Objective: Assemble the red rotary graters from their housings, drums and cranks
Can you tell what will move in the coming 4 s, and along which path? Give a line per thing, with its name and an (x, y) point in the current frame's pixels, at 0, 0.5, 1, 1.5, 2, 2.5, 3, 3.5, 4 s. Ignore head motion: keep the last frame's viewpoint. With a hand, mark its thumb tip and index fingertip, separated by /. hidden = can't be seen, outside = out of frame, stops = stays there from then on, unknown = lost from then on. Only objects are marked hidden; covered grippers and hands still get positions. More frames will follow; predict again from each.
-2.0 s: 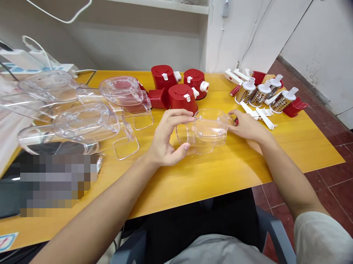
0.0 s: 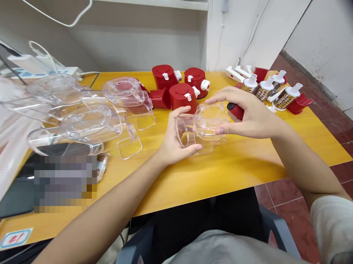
red and black screwdriver: (237, 111) (233, 108) (230, 110) (227, 114) (227, 114) (226, 117) (225, 114) (224, 117) (224, 117)
small clear plastic plate: (211, 117) (209, 118) (207, 120) (206, 121) (205, 122) stops
left hand: (203, 155)/(189, 109) (202, 150)/(187, 107) (201, 150)/(187, 108) (200, 151)/(185, 107) (201, 151)/(186, 108) (202, 147)/(187, 114) (197, 153)/(187, 113) (174, 119)/(176, 115) (176, 121)/(172, 126)
right hand: (211, 134)/(204, 106) (208, 130)/(201, 113) (211, 134)/(206, 119) (205, 124)/(192, 122) (205, 125)/(192, 122) (204, 126)/(200, 127) (205, 125)/(195, 121) (201, 128)/(192, 122) (202, 128)/(195, 124)

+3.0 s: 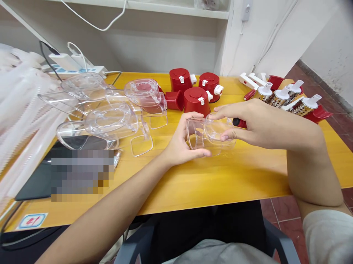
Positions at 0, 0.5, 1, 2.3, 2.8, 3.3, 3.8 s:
red and black screwdriver: (240, 122) (239, 125) (239, 125) (225, 94) (222, 98) (219, 99) (219, 99)
left hand: (207, 158)/(201, 117) (186, 121)/(188, 117) (188, 123)/(183, 128) (192, 117)/(188, 120) (191, 117)/(187, 120) stops
right hand: (219, 132)/(208, 126) (215, 134)/(206, 127) (216, 134)/(208, 129) (215, 91)/(223, 80) (211, 97)/(209, 87) (214, 104)/(216, 85) (214, 113)/(223, 83)

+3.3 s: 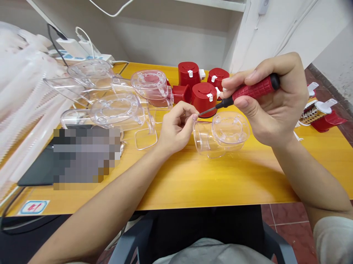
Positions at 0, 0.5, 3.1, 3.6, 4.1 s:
red and black screwdriver: (238, 95) (239, 95) (252, 64) (252, 62) hidden
tiny metal screw: (198, 115) (199, 115) (227, 121) (228, 122) hidden
left hand: (201, 115)/(196, 118) (201, 116)/(197, 119) (219, 136)/(222, 137) stops
right hand: (235, 100)/(234, 80) (234, 110)/(244, 78) unknown

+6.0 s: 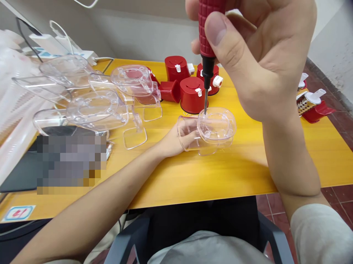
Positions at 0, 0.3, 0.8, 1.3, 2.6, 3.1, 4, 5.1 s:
right hand: outside outside (200, 16)/outside (205, 5)/outside (206, 21)/outside (211, 29)/outside (167, 26)/outside outside

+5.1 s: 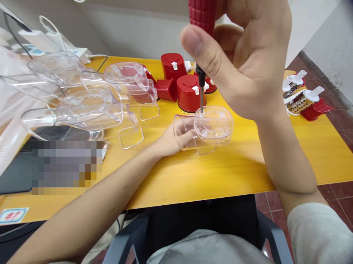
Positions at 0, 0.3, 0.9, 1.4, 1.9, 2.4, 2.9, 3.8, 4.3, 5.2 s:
red and black screwdriver: (201, 38) (202, 34) (204, 24) (200, 23) (200, 23) (202, 18) (198, 19) (200, 18) (199, 21) (198, 25)
left hand: (206, 130)/(209, 129) (201, 132)/(206, 122) unknown

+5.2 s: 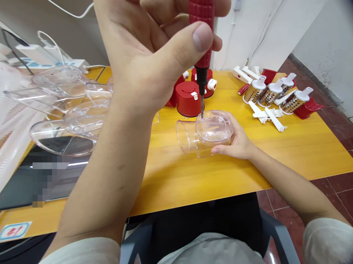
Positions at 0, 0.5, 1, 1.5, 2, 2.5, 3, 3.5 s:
left hand: (189, 68)/outside (211, 30)/outside (212, 31)/outside (208, 25)/(203, 0) (206, 40)/outside (188, 68)/outside (180, 67)/outside (179, 64)/outside

